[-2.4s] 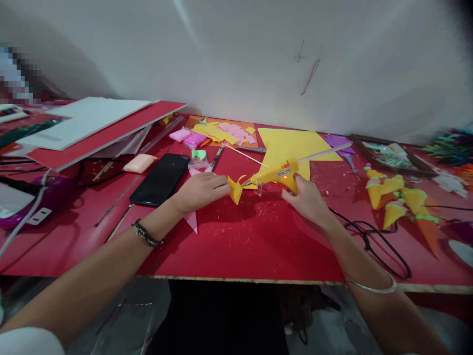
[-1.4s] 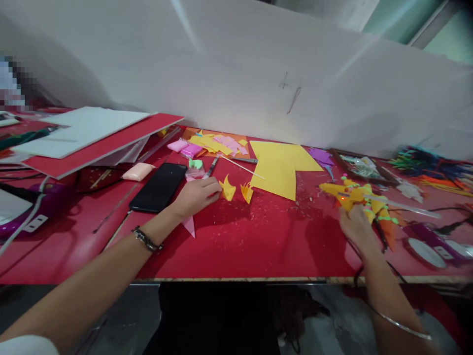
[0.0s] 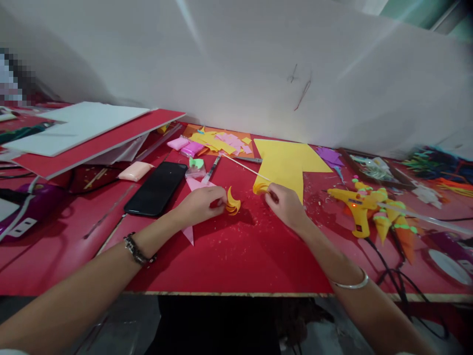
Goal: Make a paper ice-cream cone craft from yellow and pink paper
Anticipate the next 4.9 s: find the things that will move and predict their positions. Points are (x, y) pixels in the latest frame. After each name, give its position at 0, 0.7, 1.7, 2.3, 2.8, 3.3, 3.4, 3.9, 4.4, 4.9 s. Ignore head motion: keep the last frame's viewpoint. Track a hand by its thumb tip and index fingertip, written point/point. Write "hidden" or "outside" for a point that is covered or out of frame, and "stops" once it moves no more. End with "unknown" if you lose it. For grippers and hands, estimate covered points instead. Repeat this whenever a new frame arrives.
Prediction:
yellow paper swirl: (232, 203) (237, 211) (240, 210) stops
small folded yellow paper piece: (260, 185) (249, 201) hidden hidden hidden hidden hidden hidden hidden hidden
left hand: (222, 205)/(223, 206) (229, 213)/(230, 214) (230, 212)/(232, 212) (236, 212)/(234, 211) (233, 211)/(232, 210) stops
right hand: (268, 194)/(268, 199) (251, 208)/(260, 223) (254, 205)/(255, 202) (251, 206)/(248, 203) (254, 211)/(254, 211) (254, 213)/(253, 215) (254, 213)/(253, 216) (252, 213)/(246, 209) stops

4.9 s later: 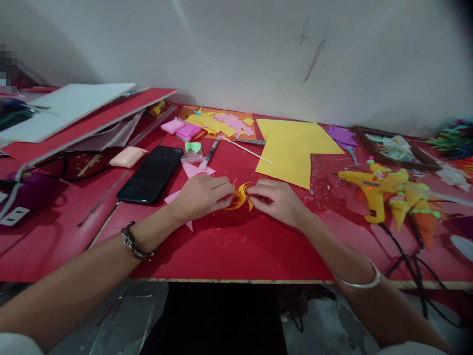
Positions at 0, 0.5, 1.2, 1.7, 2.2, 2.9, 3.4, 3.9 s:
left hand: (231, 195)/(228, 194) (230, 194)/(227, 193) (233, 197)/(228, 195) (232, 197)/(229, 196) (232, 196)/(230, 196) (232, 197)/(232, 196) (208, 170)/(213, 166) (191, 176)/(201, 166)
right hand: (252, 198)/(244, 196) (253, 198)/(244, 196) (250, 203)/(252, 204) (247, 208)/(241, 179) (247, 209)/(239, 181) (246, 211)/(241, 192) (250, 200)/(247, 184) (258, 189)/(251, 180)

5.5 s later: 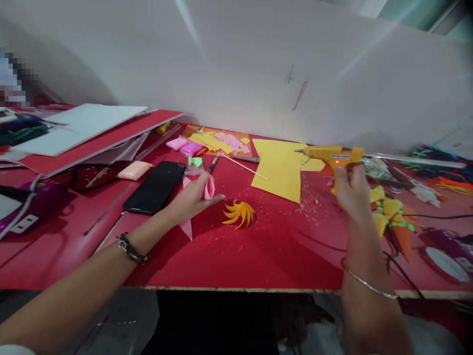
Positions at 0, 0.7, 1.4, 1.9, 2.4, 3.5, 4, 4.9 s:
yellow hot glue gun: (335, 159) (271, 180) (264, 185) stops
pink paper cone: (208, 187) (218, 190) stops
right hand: (337, 168)/(338, 166) (260, 199)/(275, 194) (256, 205)/(264, 195) (262, 205)/(264, 198) (266, 204)/(267, 199) (269, 201)/(271, 194) (266, 201)/(268, 182) (271, 200)/(271, 183)

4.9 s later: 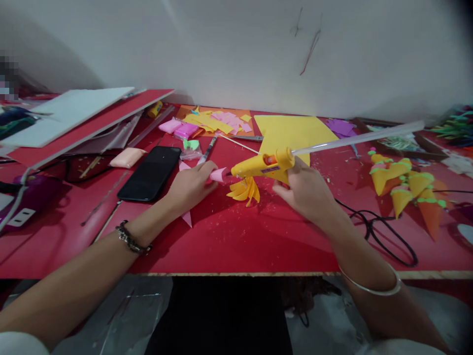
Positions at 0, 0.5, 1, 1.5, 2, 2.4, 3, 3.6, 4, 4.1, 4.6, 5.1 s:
yellow hot glue gun: (269, 165) (268, 167) (267, 168) (266, 167) (264, 168) (264, 167) (266, 166) (268, 164) (282, 156) (283, 154) (287, 149) (292, 140)
pink paper cone: (217, 176) (215, 177) (214, 177) (215, 178) (215, 179) (215, 180) (216, 179) (215, 177) (211, 170) (209, 167) (214, 171) (211, 171)
left hand: (215, 181)/(215, 173) (218, 183)/(218, 178) (222, 185)/(220, 180) (220, 188)/(222, 185) (220, 191)/(225, 186) (220, 192)/(227, 187) (220, 191)/(225, 187) (217, 186)/(222, 182) (213, 179)/(211, 179) (211, 176)/(209, 172) (205, 178)/(211, 160) (220, 176)/(221, 174)
right hand: (275, 181)/(274, 161) (270, 182)/(272, 159) (274, 182)/(272, 163) (274, 182)/(271, 162) (266, 181)/(270, 158) (270, 181)/(269, 164) (268, 180)/(272, 159) (272, 179)/(275, 156) (281, 173)/(283, 156) (281, 174)/(282, 160) (281, 175)/(287, 171) (282, 171)/(292, 173)

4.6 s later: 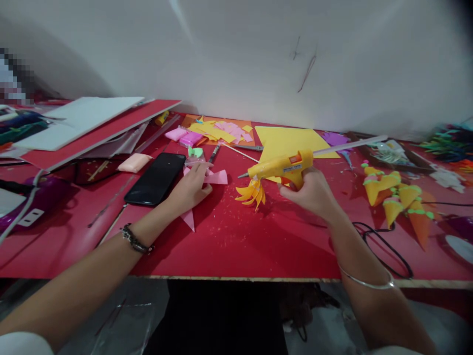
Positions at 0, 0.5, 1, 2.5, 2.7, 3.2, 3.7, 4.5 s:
yellow hot glue gun: (287, 166) (291, 160) (280, 162) (353, 178) (346, 176) stops
yellow paper swirl: (252, 193) (252, 193) (246, 189) (242, 189) (242, 189) (247, 193) (248, 194) (235, 202)
left hand: (208, 185)/(214, 168) (223, 183)/(224, 181) (235, 199)/(236, 196) (230, 198)/(229, 200) (230, 196)/(230, 197) (233, 202)/(232, 203) (235, 204)/(233, 204) (242, 217)/(247, 189)
right hand: (281, 184)/(285, 180) (282, 180)/(290, 183) (273, 182)/(284, 183) (349, 198)/(366, 201) (334, 183)/(341, 183) (255, 187)/(249, 182) (255, 189)/(252, 189) (250, 198)/(246, 198)

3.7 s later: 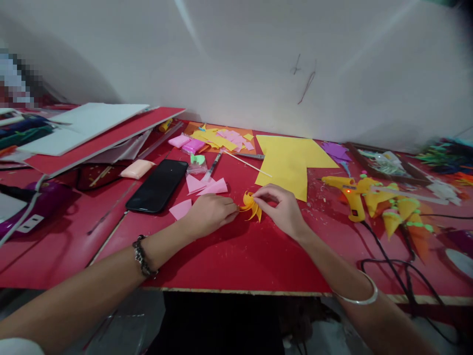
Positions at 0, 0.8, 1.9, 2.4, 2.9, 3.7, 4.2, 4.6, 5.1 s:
yellow paper swirl: (251, 205) (238, 213) (240, 221) (243, 217) (238, 215) (239, 208) (239, 213) stops
left hand: (236, 213)/(234, 213) (244, 227)/(249, 199) (247, 239)/(252, 211) (247, 225)/(243, 215) (244, 222)/(244, 214) (240, 217)/(253, 198) (243, 220)/(248, 210) stops
right hand: (257, 199)/(254, 198) (252, 208)/(248, 208) (251, 210)/(246, 210) (252, 208)/(240, 206) (256, 200)/(246, 204) (251, 207)/(249, 207) (251, 207)/(246, 208) (259, 199)/(256, 200) (258, 199)/(255, 199)

